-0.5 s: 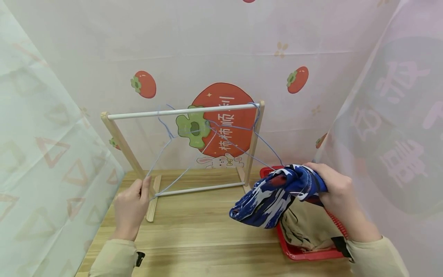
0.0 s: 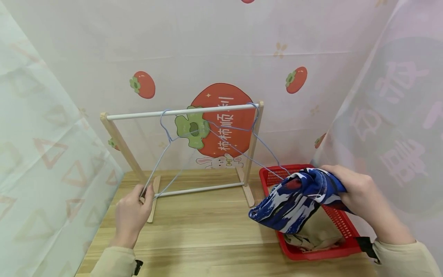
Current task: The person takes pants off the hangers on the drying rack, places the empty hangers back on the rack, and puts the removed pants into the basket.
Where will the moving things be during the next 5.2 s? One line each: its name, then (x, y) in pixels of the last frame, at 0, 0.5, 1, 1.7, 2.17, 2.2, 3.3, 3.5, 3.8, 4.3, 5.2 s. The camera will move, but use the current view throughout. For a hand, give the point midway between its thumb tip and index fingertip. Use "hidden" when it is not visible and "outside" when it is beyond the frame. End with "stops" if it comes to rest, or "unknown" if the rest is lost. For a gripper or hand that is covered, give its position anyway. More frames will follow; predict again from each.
blue patterned pants: (296, 199) (314, 201) (324, 197) (334, 184) (328, 174) (328, 174) (333, 177) (326, 168) (320, 162) (325, 157) (312, 162)
left hand: (145, 194) (152, 206) (169, 223) (189, 251) (192, 258) stops
right hand: (322, 178) (339, 181) (348, 174) (352, 159) (341, 147) (340, 146) (339, 148) (335, 142) (330, 137) (343, 132) (331, 146)

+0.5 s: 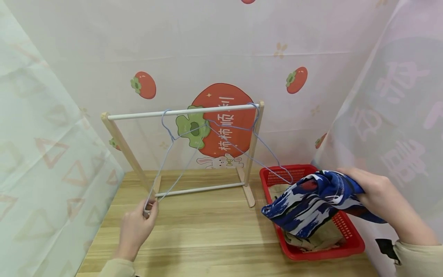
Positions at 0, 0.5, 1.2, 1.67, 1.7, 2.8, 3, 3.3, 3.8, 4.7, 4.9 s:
blue patterned pants: (314, 201) (324, 197) (334, 184) (328, 174) (328, 174) (333, 177) (326, 168) (320, 162) (325, 158) (312, 162) (308, 172)
left hand: (152, 205) (170, 222) (190, 250) (193, 258) stops
right hand: (339, 181) (348, 174) (353, 160) (341, 147) (340, 147) (339, 148) (336, 142) (331, 137) (344, 132) (331, 146) (323, 156)

